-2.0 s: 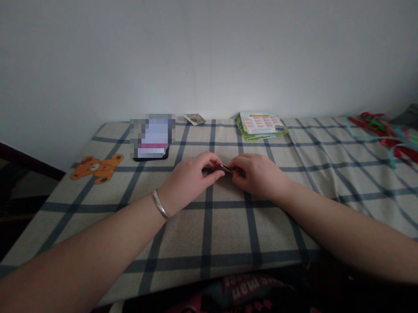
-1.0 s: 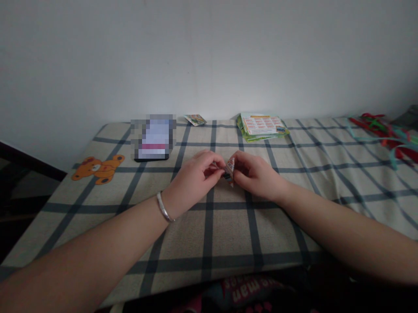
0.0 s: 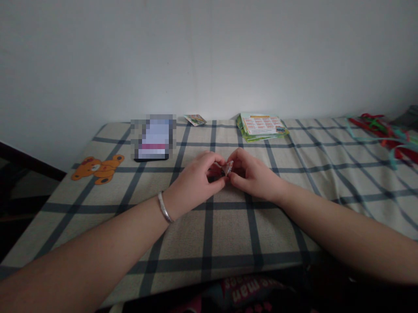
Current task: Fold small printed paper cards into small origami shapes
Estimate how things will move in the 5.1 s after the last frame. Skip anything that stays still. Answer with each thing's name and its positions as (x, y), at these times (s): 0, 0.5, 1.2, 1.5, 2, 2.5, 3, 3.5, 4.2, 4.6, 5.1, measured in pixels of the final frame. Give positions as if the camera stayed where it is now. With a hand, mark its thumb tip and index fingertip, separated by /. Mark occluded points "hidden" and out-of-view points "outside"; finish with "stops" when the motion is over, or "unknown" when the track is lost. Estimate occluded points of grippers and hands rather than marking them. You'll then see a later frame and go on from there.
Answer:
left hand: (224, 179)/(226, 167) (224, 174)/(224, 165) (223, 174)/(224, 168) (221, 175)/(224, 170) (217, 172)/(224, 167) (219, 176)/(226, 175) (211, 176)/(226, 181) (214, 174)/(223, 173) (222, 175)/(223, 169) (222, 170)/(222, 168) (222, 171)/(218, 176)
right hand: (229, 178)/(230, 168) (230, 176)/(228, 166) (232, 174)/(225, 171) (232, 174)/(226, 172) (233, 172)/(226, 170) (235, 173)/(226, 172) (227, 179)/(229, 174) (226, 180)/(226, 169) (223, 185)/(228, 176) (228, 174)/(229, 172) (225, 176)/(228, 175)

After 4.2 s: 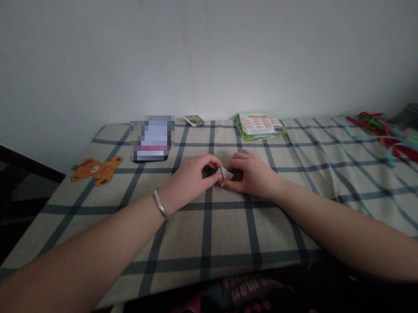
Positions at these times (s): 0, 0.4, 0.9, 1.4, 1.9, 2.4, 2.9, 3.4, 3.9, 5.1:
small folded printed paper card: (224, 174) (225, 169) (223, 170) (222, 172) (222, 175) (221, 168) (222, 166) (221, 170) stops
left hand: (220, 175)/(222, 169) (220, 170)/(220, 167) (220, 170)/(216, 176) (222, 174)/(215, 178) (225, 177)/(215, 181) (220, 172)/(213, 175) (218, 173)/(213, 174) (216, 173)/(209, 177) (218, 172)/(216, 172) (218, 170)/(218, 174)
right hand: (221, 184)/(227, 176) (226, 174)/(228, 172) (223, 176)/(226, 175) (223, 178)/(228, 179) (223, 180)/(226, 181) (224, 174)/(231, 175) (228, 170)/(233, 173) (230, 172)/(230, 172) stops

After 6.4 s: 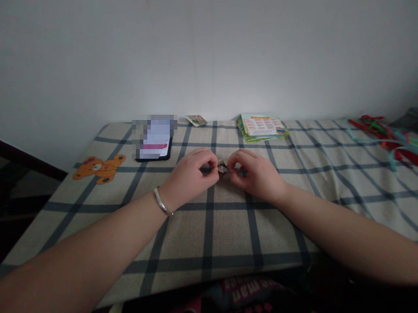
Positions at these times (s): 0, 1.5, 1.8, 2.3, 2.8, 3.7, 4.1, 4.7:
small folded printed paper card: (223, 167) (225, 170) (227, 171) (228, 172) (226, 175) (230, 176) (230, 177) (225, 173)
left hand: (212, 169)/(215, 171) (215, 169)/(218, 168) (216, 170)/(218, 171) (218, 172)/(221, 173) (220, 174)/(223, 175) (224, 178)/(226, 180) (225, 178)/(225, 179) (216, 174)/(217, 175)
right hand: (234, 173)/(231, 171) (238, 166)/(234, 167) (241, 165)/(235, 169) (237, 172)/(228, 168) (229, 180)/(231, 174) (235, 176)/(232, 177) (235, 176)/(232, 177) (231, 175)/(235, 168)

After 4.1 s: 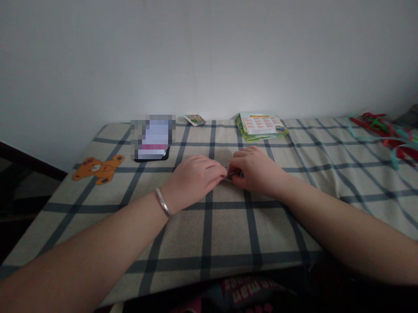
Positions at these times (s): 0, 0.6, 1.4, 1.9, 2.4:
small folded printed paper card: (229, 177) (224, 172) (221, 169) (220, 164) (219, 165)
left hand: (223, 177)/(223, 178) (215, 173)/(216, 175) (218, 172)/(211, 169) (219, 170)/(210, 168) (220, 168)/(209, 165)
right hand: (234, 176)/(231, 176) (230, 175)/(234, 167) (227, 177)/(231, 176) (228, 171)/(232, 172) (227, 170)/(231, 169)

